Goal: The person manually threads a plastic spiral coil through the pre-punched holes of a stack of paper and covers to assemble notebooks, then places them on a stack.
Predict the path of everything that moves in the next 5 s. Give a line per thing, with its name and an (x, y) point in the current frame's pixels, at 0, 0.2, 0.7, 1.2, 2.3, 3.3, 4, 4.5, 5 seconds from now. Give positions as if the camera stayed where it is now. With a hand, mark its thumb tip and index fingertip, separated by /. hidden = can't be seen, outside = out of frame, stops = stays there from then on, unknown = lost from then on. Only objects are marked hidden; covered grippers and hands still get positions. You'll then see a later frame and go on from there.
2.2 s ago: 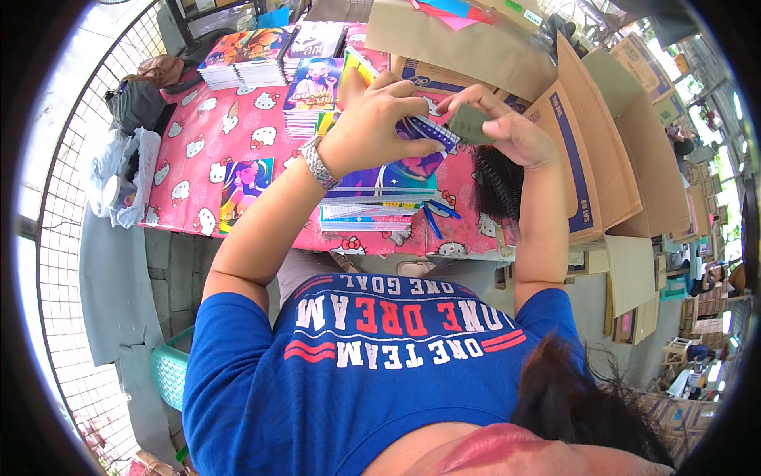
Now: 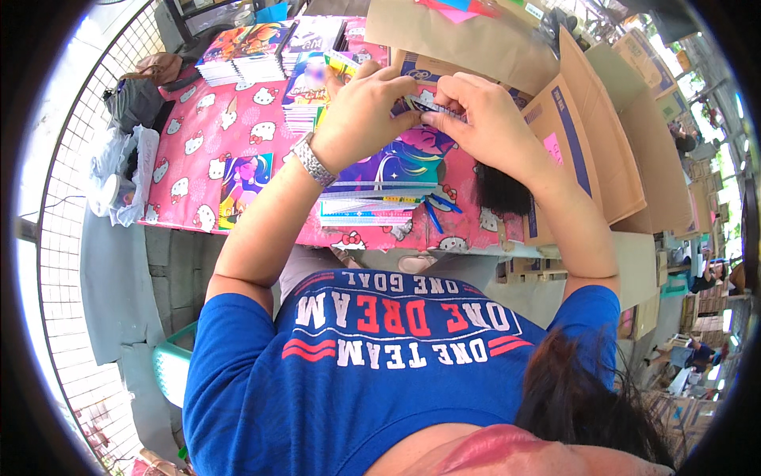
purple and yellow Glam Girl notebook: (398, 131) (397, 145) (397, 133) (398, 135) (401, 131) (410, 136) (414, 127) (410, 92) (422, 88)
blue-handled pliers: (435, 208) (435, 208) (435, 208) (435, 208) (435, 208) (435, 208) (435, 208) (429, 212) (390, 109)
olive green rubber pad: hidden hidden (488, 96) (471, 102) (451, 77) (423, 77) (403, 70) hidden hidden
black spiral coil: (446, 112) (471, 134) (501, 156) (488, 147) (476, 116) (454, 111) (440, 96) (422, 55) (426, 66)
left hand: (414, 117)/(408, 96) (417, 124)/(406, 103) (417, 124)/(397, 94) (422, 124)/(402, 92) (389, 100)/(370, 78) (403, 104)/(385, 80) (398, 93)/(374, 75) (367, 69)/(356, 80) (369, 86)/(368, 81)
right hand: (431, 119)/(439, 104) (472, 98)/(451, 98) (488, 99)/(452, 84) (492, 102)/(440, 95) (445, 77)/(412, 79) (437, 68)/(400, 72) (400, 76)/(384, 80) (427, 222)/(439, 196) (390, 135)/(408, 88)

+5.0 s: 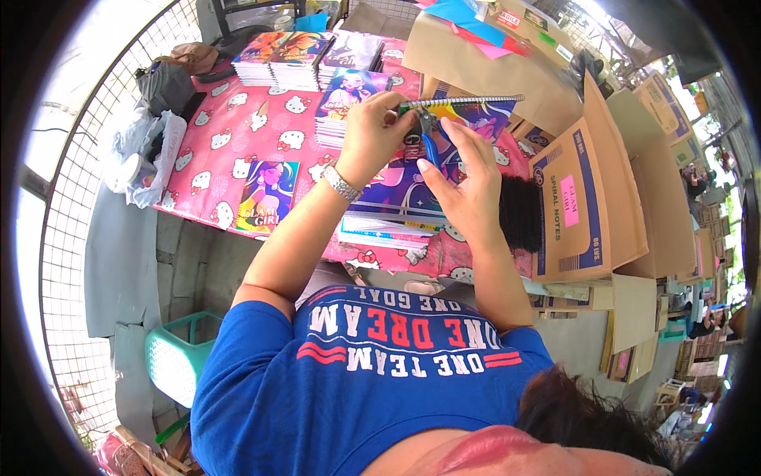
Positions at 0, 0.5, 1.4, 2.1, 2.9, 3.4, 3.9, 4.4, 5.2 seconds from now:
purple and yellow Glam Girl notebook: (458, 123) (387, 93) (282, 192) stops
purple and yellow Glam Girl notebook: (398, 188) (398, 188) (399, 175) (408, 149) (405, 168) (415, 158) (417, 162) (417, 160) (433, 175)
blue-handled pliers: (429, 140) (473, 175) (446, 245) stops
black spiral coil: (464, 101) (395, 78) hidden hidden hidden hidden hidden hidden hidden
left hand: (408, 112)/(407, 107) (333, 82)/(339, 57) (417, 143)/(420, 136) (423, 112)/(431, 100) (422, 137)/(431, 129) (425, 124)/(434, 116) (432, 135)/(427, 130) (435, 124)/(429, 123) (395, 147)/(396, 139)
right hand: (425, 164)/(447, 122) (465, 179)/(479, 138) (492, 199)/(497, 198) (524, 172)/(518, 166) (527, 159)/(517, 153) (481, 160)/(471, 156) (468, 188)/(460, 170) (464, 187)/(463, 151) (472, 168)/(472, 160)

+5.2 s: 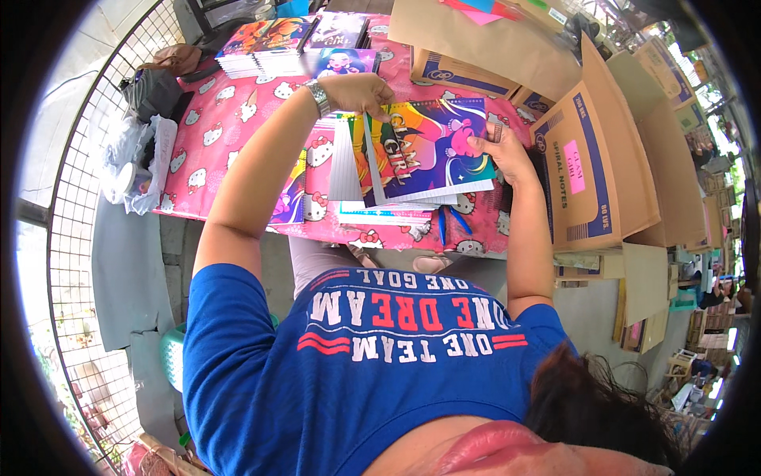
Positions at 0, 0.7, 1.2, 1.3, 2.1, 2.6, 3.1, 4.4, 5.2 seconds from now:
purple and yellow Glam Girl notebook: (430, 148) (449, 122) (447, 124) (454, 123) (401, 119) (400, 113) (400, 116) (397, 117) (418, 124)
black spiral coil: hidden hidden hidden hidden (502, 173) (499, 164) (514, 138) (503, 158) (537, 180)
left hand: (388, 122)/(389, 113) (421, 104)/(412, 88) (422, 114)/(392, 64) (478, 120)/(483, 65) (460, 113)/(471, 100) (471, 116)/(472, 102) (474, 133)/(471, 117) (474, 132)/(474, 116) (463, 147)/(445, 115)
right hand: (471, 138)/(470, 130) (476, 132)/(484, 120) (463, 148)/(467, 133) (465, 144)/(469, 132) (513, 141)/(508, 126) (509, 134)/(496, 123) (497, 134)/(492, 117) (517, 95)/(496, 85) (519, 134)/(483, 125)

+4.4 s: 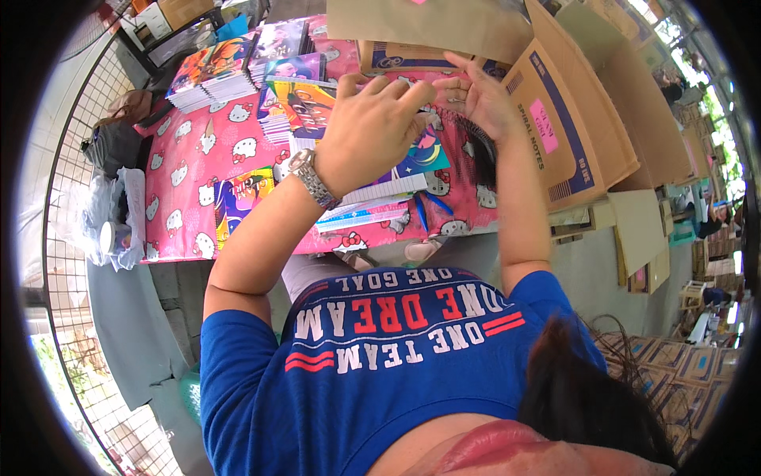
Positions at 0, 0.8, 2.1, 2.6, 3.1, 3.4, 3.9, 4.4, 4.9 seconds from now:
purple and yellow Glam Girl notebook: (345, 119) (368, 120) (380, 122) (384, 127) (381, 130) (378, 125) (369, 137) stops
olive green rubber pad: hidden (450, 107) (429, 94) (420, 89) (420, 81) (393, 73) hidden hidden hidden
black spiral coil: (466, 133) (503, 151) (484, 138) (466, 131) (452, 134) (449, 114) (410, 115) (427, 127) (410, 119)
left hand: (427, 115)/(424, 99) (420, 133)/(393, 105) (420, 125)/(397, 87) (394, 124)/(373, 87) (386, 116)/(363, 89) (366, 104)/(353, 84) (351, 121)/(338, 103) stops
right hand: (467, 67)/(444, 61) (473, 107)/(435, 106) (422, 98)/(408, 99) (435, 77)/(396, 77) (425, 65)/(385, 76) (376, 63)/(372, 65) (381, 139)/(384, 101) (366, 122)/(389, 109) (366, 134)/(380, 106)

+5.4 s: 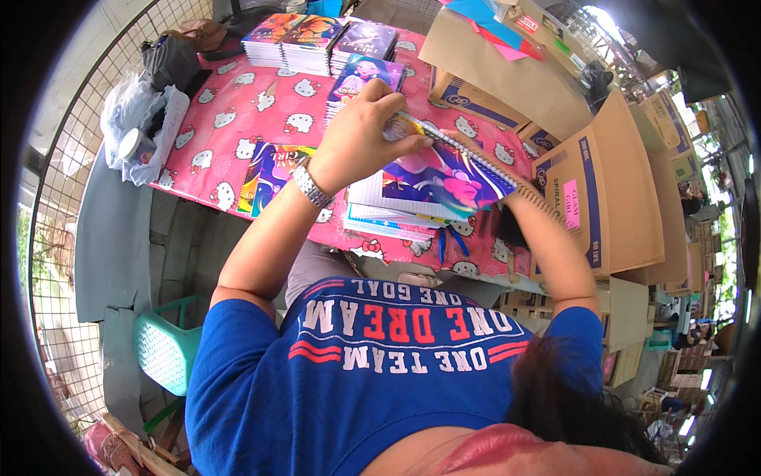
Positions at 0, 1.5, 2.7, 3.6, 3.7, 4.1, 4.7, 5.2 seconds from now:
purple and yellow Glam Girl notebook: (442, 169) (443, 162) (450, 171) (447, 170) (445, 173) (447, 168) (452, 135) (441, 122)
olive green rubber pad: hidden hidden hidden (465, 124) (484, 121) (463, 109) hidden hidden
black spiral coil: (502, 174) (486, 158) (490, 165) (495, 171) (493, 172) (481, 157) (462, 105) (450, 87)
left hand: (420, 143)/(399, 115) (427, 146)/(405, 120) (429, 149)/(405, 123) (436, 146)/(421, 114) (430, 148)/(419, 117) (434, 141)/(419, 110) (415, 107)/(405, 96) (412, 98)/(400, 85)
right hand: (445, 142)/(432, 139) (463, 155)/(482, 147) (445, 159)/(435, 139) (505, 138)/(445, 114) (490, 138)/(441, 114) (483, 119)/(438, 95) (471, 121)/(467, 113) (437, 247)/(456, 227)

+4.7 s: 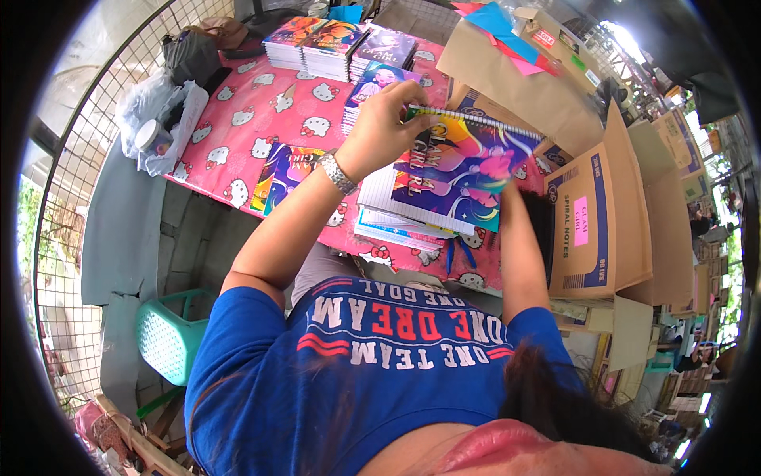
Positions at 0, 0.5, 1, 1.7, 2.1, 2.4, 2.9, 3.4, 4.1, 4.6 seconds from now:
purple and yellow Glam Girl notebook: (466, 149) (456, 136) (476, 136) (415, 118) (291, 181) (302, 176) stops
purple and yellow Glam Girl notebook: (446, 190) (446, 190) (446, 190) (446, 190) (446, 190) (441, 180) (484, 150) (468, 151) (492, 143) (502, 152)
blue-handled pliers: (458, 251) (452, 251) (448, 163) (504, 182) (458, 248) stops
black spiral coil: (478, 120) (467, 101) (480, 112) (401, 78) (320, 187) (327, 182) hidden hidden hidden hidden
black spiral coil: hidden hidden hidden hidden hidden hidden hidden hidden (526, 217) (529, 197)
left hand: (433, 119)/(423, 108) (430, 110)/(419, 96) (425, 117)/(414, 115) (334, 108)/(338, 103) (270, 193)/(261, 182) (386, 167)/(380, 149) (422, 135)/(414, 99) (491, 163)/(509, 141) (499, 153)/(501, 143) (490, 171)/(495, 158)
right hand: (487, 136)/(483, 127) (446, 259)/(466, 240) (438, 185)/(461, 143) (490, 186)/(499, 154) (473, 222)/(469, 220) (474, 188)/(468, 198) (485, 171)/(501, 153) (461, 184)/(491, 159) (538, 191)/(542, 174) (521, 177)/(519, 160)

